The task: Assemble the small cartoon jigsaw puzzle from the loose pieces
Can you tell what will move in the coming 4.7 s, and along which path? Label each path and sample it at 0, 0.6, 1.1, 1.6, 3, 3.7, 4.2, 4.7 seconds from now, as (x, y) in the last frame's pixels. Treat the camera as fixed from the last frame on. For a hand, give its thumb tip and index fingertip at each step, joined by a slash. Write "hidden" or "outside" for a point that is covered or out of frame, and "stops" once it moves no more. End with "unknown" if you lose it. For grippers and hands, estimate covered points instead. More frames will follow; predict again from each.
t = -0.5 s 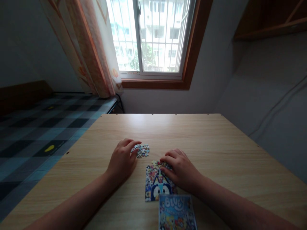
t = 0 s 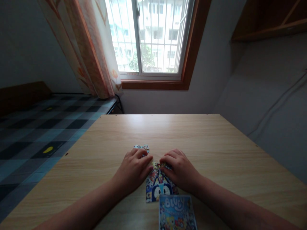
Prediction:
small pale jigsaw piece: (160, 164) (161, 160) (162, 154) (159, 159) (158, 161) (157, 159) (157, 157) (155, 157)
left hand: (151, 166)/(154, 160) (152, 167)/(155, 165) (154, 165)/(153, 165) (153, 166)/(154, 164) (144, 154)/(149, 153) (146, 156)/(151, 155) stops
right hand: (162, 168)/(160, 165) (165, 160)/(163, 162) (164, 155)/(163, 156) (169, 157)/(161, 157) (163, 167)/(156, 168) (162, 168)/(154, 166) (161, 166)/(154, 159) (159, 167)/(154, 158)

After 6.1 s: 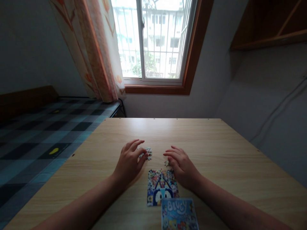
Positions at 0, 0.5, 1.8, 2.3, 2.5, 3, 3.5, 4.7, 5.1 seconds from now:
small multicolored jigsaw piece: (166, 164) (166, 164) (165, 162) (165, 163) (165, 163) (165, 165) (165, 163) (162, 166) (155, 162)
left hand: (146, 153)/(147, 155) (138, 149)/(139, 148) (157, 176)/(157, 179) (158, 176)/(157, 179) (158, 176)/(157, 179) (156, 174)/(160, 174) (157, 176)/(161, 172) (157, 180)/(165, 173) (154, 166)/(155, 169)
right hand: (169, 158)/(163, 156) (171, 154)/(165, 155) (167, 164)/(166, 161) (168, 164)/(166, 163) (168, 164)/(166, 163) (167, 164)/(167, 166) (168, 163)/(167, 166) (166, 166)/(165, 168) (167, 164)/(165, 165)

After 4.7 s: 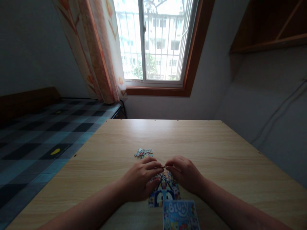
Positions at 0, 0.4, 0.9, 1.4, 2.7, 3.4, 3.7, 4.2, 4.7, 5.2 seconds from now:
small multicolored jigsaw piece: (164, 167) (156, 163) (143, 158) (145, 158) hidden hidden hidden hidden hidden hidden
small colorful jigsaw piece: hidden hidden hidden hidden hidden hidden (139, 155) (155, 175) stops
left hand: (158, 181)/(167, 174) (156, 167)/(157, 170) (147, 157)/(149, 159) (141, 150)/(145, 148) (156, 169)/(156, 166) (140, 153)/(143, 152) (135, 149)/(141, 145) (160, 179)/(156, 174) (159, 179)/(152, 176) (158, 179)/(153, 174)
right hand: (168, 167)/(166, 169) (168, 165)/(166, 166) (168, 166)/(166, 165) (169, 166)/(166, 166) (169, 169)/(164, 159) (174, 162)/(167, 161) (173, 163)/(166, 163) (170, 169)/(163, 171) (165, 172)/(162, 172) (165, 172)/(162, 172)

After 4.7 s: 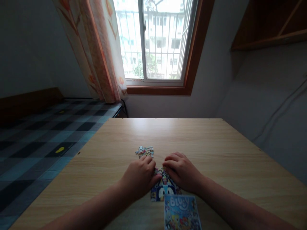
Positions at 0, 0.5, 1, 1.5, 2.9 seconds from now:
left hand: (159, 175)/(153, 172) (159, 175)/(154, 170) (158, 173)/(154, 170) (155, 170)/(153, 170) (156, 170)/(153, 171)

